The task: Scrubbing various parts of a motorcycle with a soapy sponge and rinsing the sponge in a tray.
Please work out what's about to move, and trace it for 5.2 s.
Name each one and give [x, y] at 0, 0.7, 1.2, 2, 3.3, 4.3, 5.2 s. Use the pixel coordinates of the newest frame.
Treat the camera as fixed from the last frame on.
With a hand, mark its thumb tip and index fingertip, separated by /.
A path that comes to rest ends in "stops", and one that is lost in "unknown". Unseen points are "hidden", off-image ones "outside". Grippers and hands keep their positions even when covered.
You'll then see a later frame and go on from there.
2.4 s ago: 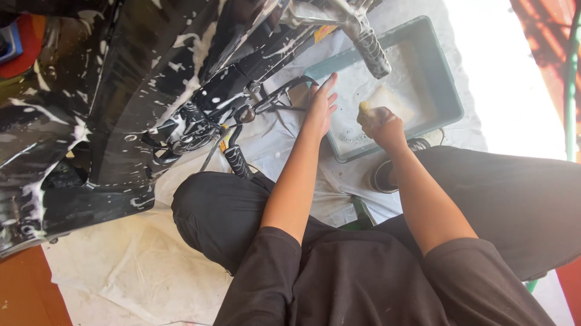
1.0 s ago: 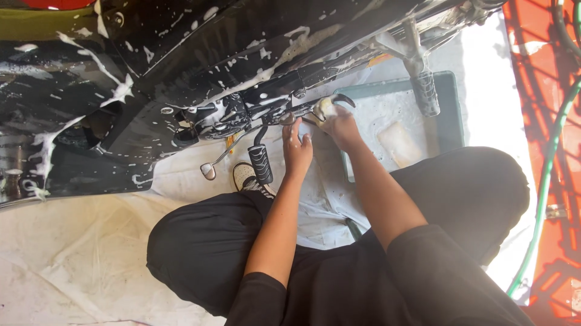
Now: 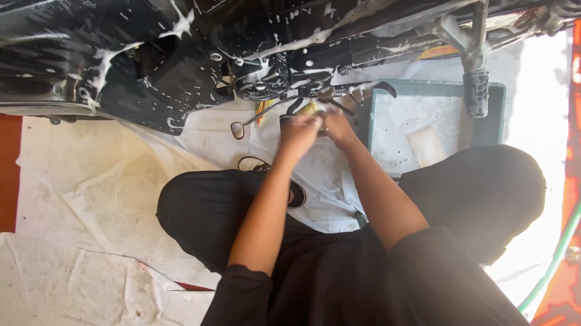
small yellow sponge: [311, 109] [294, 128] [303, 149] [310, 141] [363, 100] [347, 97] [390, 143]
left hand: [325, 121]/[317, 117] [275, 110]/[295, 116] [299, 114]/[311, 123] [287, 121]/[289, 121] [335, 124]/[332, 103] [337, 128]/[332, 102] [349, 90]/[339, 82]
right hand: [316, 114]/[315, 114] [296, 140]/[298, 127] [300, 157]/[302, 146] [312, 126]/[304, 127] [358, 103]/[382, 87] [352, 99]/[362, 88] [392, 137]/[392, 133]

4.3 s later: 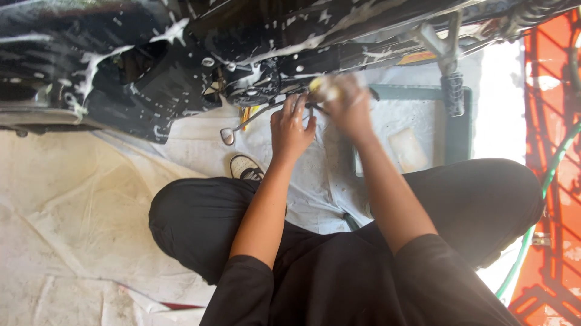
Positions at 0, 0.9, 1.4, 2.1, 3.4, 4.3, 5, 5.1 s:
small yellow sponge: [321, 88] [374, 130] [355, 101] [342, 87] [418, 142] [397, 121] stops
large orange-tan sponge: [408, 150] [408, 150] [408, 150] [408, 150] [408, 150] [387, 146] [466, 131] [476, 134]
left hand: [315, 121]/[307, 94] [325, 82]/[314, 75] [322, 88]/[322, 68] [310, 94]/[318, 78] [355, 169]/[353, 155] [347, 167]/[349, 155] [409, 130]/[409, 113] [412, 129]/[411, 113]
right hand: [327, 90]/[336, 78] [369, 126]/[369, 122] [347, 95]/[352, 79] [340, 80]/[336, 60] [384, 153]/[392, 149] [385, 154]/[390, 154] [471, 125]/[455, 121] [483, 125]/[465, 122]

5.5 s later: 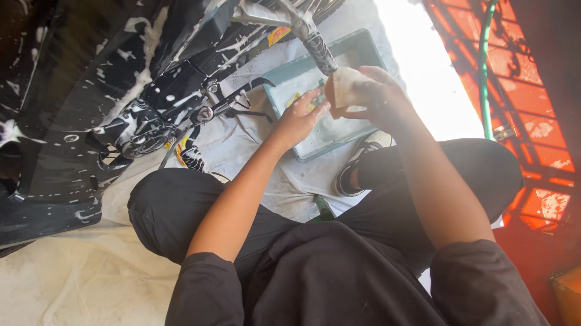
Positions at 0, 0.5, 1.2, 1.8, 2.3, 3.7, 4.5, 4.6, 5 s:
large orange-tan sponge: [348, 91] [320, 105] [343, 97] [340, 102] [338, 103] [343, 94] stops
left hand: [332, 105]/[323, 94] [322, 102]/[321, 97] [326, 126]/[323, 103] [323, 127]/[320, 111] [325, 130]/[323, 111] [335, 125]/[322, 110] [315, 120]/[315, 109] [314, 120]/[314, 111] [305, 131]/[306, 121]
right hand: [361, 82]/[359, 67] [319, 90]/[324, 85] [337, 91]/[340, 88] [326, 90]/[334, 96] [331, 82]/[332, 101] [342, 73]/[339, 89] [344, 76]/[343, 93] stops

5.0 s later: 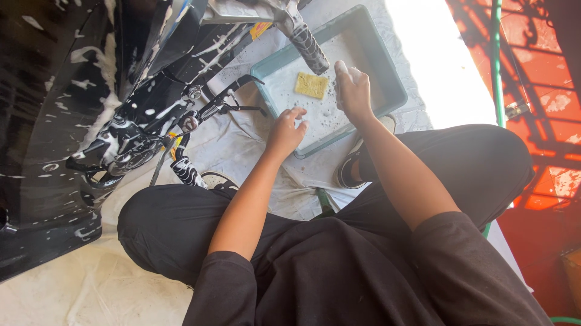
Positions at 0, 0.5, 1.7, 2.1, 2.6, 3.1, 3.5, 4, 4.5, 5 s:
small yellow sponge: [310, 85] [310, 85] [317, 87] [339, 85] [386, 26] [385, 37] [369, 49] [359, 62] stops
large orange-tan sponge: [346, 83] [333, 90] [312, 106] [326, 99] [365, 44] hidden hidden hidden hidden hidden
left hand: [304, 123]/[304, 112] [302, 139]/[300, 127] [312, 133]/[301, 110] [322, 110]/[301, 84] [389, 75]/[357, 40] [382, 46]/[374, 33] [374, 66]/[365, 36] [351, 79]/[353, 58] [343, 85]/[347, 71] [346, 87]/[352, 69]
right hand: [342, 64]/[338, 84] [329, 95]/[336, 81] [312, 90]/[320, 93] [346, 73]/[334, 81] [388, 10]/[368, 30] [394, 23]/[373, 35] [387, 35]/[367, 45] [375, 42]/[360, 53] [367, 46]/[359, 59] [365, 43]/[357, 56]

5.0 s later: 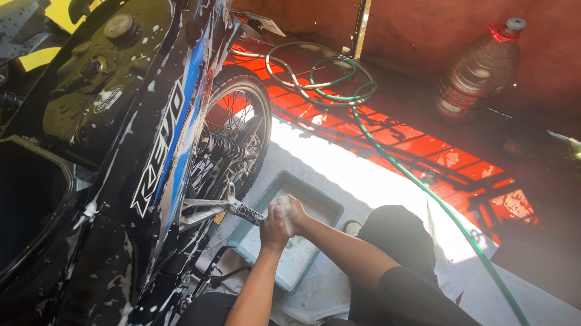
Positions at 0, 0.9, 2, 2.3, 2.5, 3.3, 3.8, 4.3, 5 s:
small yellow sponge: [282, 203] hidden hidden hidden [281, 220] [288, 211] stops
large orange-tan sponge: hidden hidden hidden hidden [279, 226] [278, 229] [275, 234] [270, 239] [280, 239]
left hand: [285, 217]/[281, 206] [280, 216]/[280, 210] [280, 219]/[279, 214] [280, 220]/[271, 218] [277, 216]/[274, 217] [274, 219]/[269, 212] [261, 214]/[259, 220] [264, 219]/[261, 222] [267, 224]/[266, 226]
right hand: [273, 194]/[271, 204] [273, 198]/[275, 205] [273, 202]/[272, 210] [273, 201]/[275, 209] [276, 206]/[279, 211] [281, 213]/[288, 205] [284, 214]/[291, 204] [287, 220]/[291, 204] [288, 220]/[291, 206]

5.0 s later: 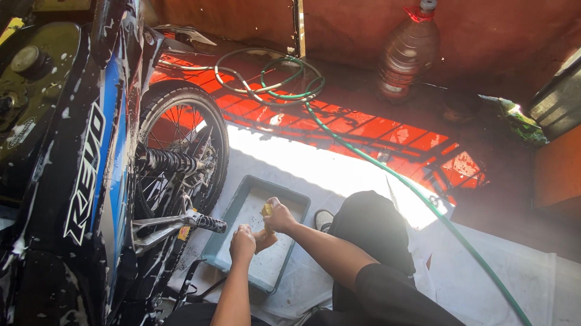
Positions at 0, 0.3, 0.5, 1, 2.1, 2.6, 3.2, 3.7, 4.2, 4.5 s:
small yellow sponge: [267, 211] [267, 211] [267, 211] [280, 216] hidden [264, 222] [264, 222] [264, 222] [259, 225] [258, 226]
large orange-tan sponge: [263, 240] [264, 241] [262, 240] [264, 237] [274, 223] [273, 205] [275, 224] [270, 197] [274, 201] [273, 201]
left hand: [247, 227]/[247, 230] [249, 228]/[249, 232] [249, 228]/[249, 228] [249, 228]/[251, 217] [262, 231]/[252, 224] [265, 244]/[259, 237] [268, 251]/[264, 245] [269, 254]/[264, 247] [280, 260]/[271, 242] [280, 261]/[272, 242]
right hand: [266, 219]/[268, 205] [265, 221]/[266, 205] [263, 222]/[266, 202] [258, 226]/[264, 211] [270, 222]/[272, 211] [276, 217]/[277, 202] [284, 228]/[285, 222] [276, 205]/[280, 192] [278, 222]/[279, 218] [266, 227]/[272, 210]

